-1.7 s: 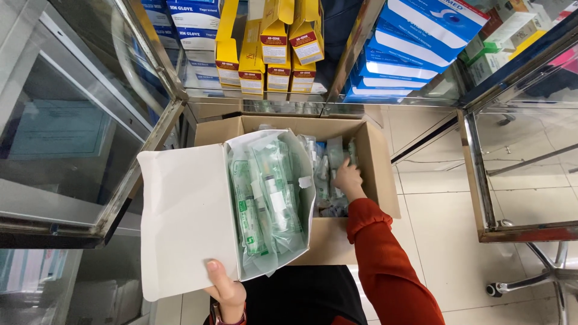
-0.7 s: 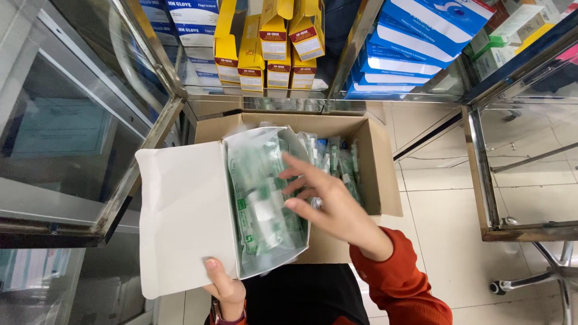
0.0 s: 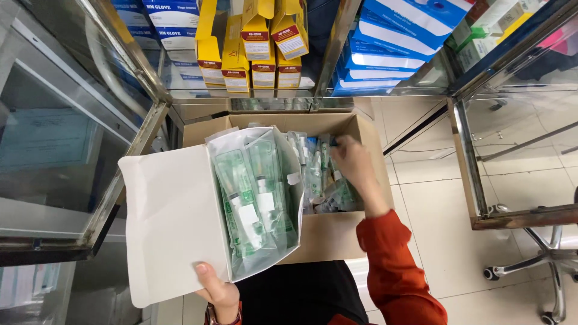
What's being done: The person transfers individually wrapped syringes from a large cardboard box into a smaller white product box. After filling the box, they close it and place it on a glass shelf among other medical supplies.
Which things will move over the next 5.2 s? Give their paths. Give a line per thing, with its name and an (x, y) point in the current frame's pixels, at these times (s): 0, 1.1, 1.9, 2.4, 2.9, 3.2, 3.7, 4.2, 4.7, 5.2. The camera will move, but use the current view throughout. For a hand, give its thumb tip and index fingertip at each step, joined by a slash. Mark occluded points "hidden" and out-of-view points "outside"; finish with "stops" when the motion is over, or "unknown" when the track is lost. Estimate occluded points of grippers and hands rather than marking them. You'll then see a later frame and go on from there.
bundle of green wrapped syringes: hidden (288, 180) (274, 188) (275, 185) (276, 185) (276, 193) (274, 182) (272, 171) (271, 183) (272, 186)
handful of green wrapped syringes: hidden hidden hidden (324, 157) (324, 144) (296, 159) (244, 185) (234, 194) stops
left hand: (203, 262)/(182, 242) (206, 260)/(191, 238) (203, 262)/(192, 244) (206, 257)/(193, 237) (208, 257)/(192, 237) (211, 257)/(199, 236) (212, 257)/(201, 234) (209, 259)/(189, 236) stops
right hand: (332, 151)/(337, 143) (301, 184)/(314, 129) (323, 143)/(324, 136) (312, 161)/(336, 145) (325, 153)/(323, 125) (294, 178)/(301, 128) (268, 214)/(264, 136) (245, 249)/(221, 190) (311, 125)/(309, 120) (303, 168)/(321, 157)

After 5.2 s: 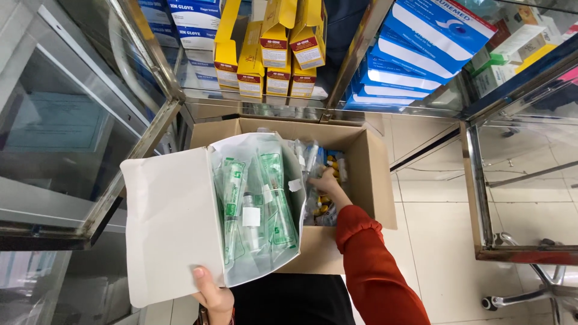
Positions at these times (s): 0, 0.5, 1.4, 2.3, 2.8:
white and green MPV 5 ml syringe box: (246, 212) (246, 211) (242, 217) (219, 228) hidden
bundle of green wrapped syringes: (276, 199) (276, 198) (272, 179) (257, 212) hidden
handful of green wrapped syringes: (235, 208) (235, 207) (230, 220) (206, 234) hidden
wrapped syringe with white label: (312, 172) (340, 158) (253, 220) (230, 237) hidden
left hand: (199, 267)/(190, 244) (200, 267)/(189, 243) (204, 268)/(185, 244) (184, 286)/(154, 281) unknown
right hand: (308, 179)/(328, 170) (330, 150)/(327, 136) (274, 209)/(269, 192) (308, 182)/(315, 175) (314, 184)/(321, 180)

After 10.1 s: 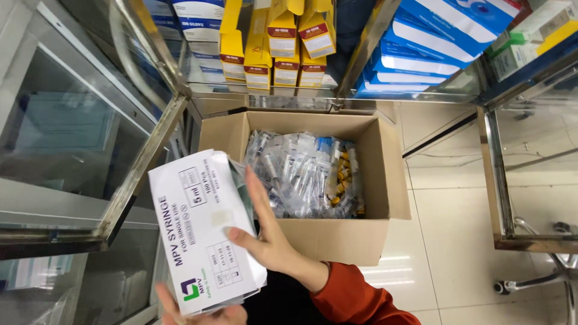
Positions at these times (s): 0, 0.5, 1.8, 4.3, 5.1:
white and green MPV 5 ml syringe box: (208, 233) (206, 231) (207, 226) hidden (200, 196)
green wrapped syringe: hidden hidden hidden (353, 167) (231, 172)
left hand: (239, 288)/(160, 292) (256, 278)/(183, 274) (188, 292)/(171, 276) unknown
right hand: (231, 232)/(254, 173) (298, 188)/(296, 166) (325, 188)/(317, 170) (352, 176)/(353, 177) (217, 233)/(214, 213)

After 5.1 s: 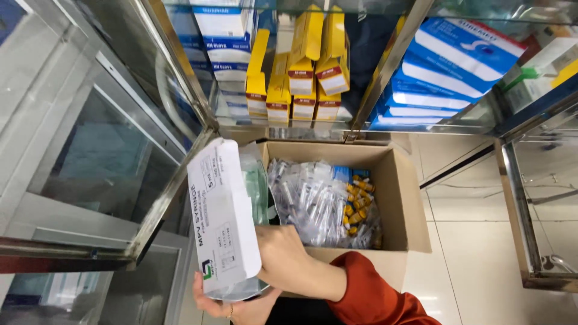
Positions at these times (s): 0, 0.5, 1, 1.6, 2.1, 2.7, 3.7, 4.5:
white and green MPV 5 ml syringe box: (229, 219) (238, 192) (248, 159) outside (321, 39) (331, 25) outside outside
clear syringe packet with white label: hidden hidden hidden hidden (295, 294) hidden outside hidden
right hand: (244, 254)/(241, 235) (350, 209)/(347, 203) (341, 213)/(343, 203) (326, 90)/outside (329, 239)/(331, 229) (313, 309)/(313, 304) outside outside

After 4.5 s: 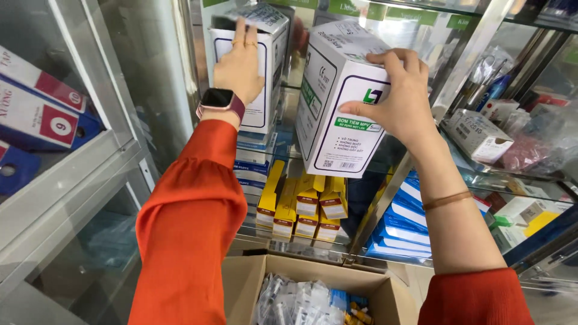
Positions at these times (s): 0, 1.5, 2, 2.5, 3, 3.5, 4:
white and green MPV 5 ml syringe box: (348, 99) (266, 80) (264, 68) hidden hidden hidden hidden
white Eco syringe box with blue handwriting: (251, 72) hidden hidden outside outside outside outside
right hand: (345, 112)/(372, 60) (257, 118)/(281, 91) (256, 101)/(294, 75) outside outside outside/(235, 311) (278, 323)/(282, 298)

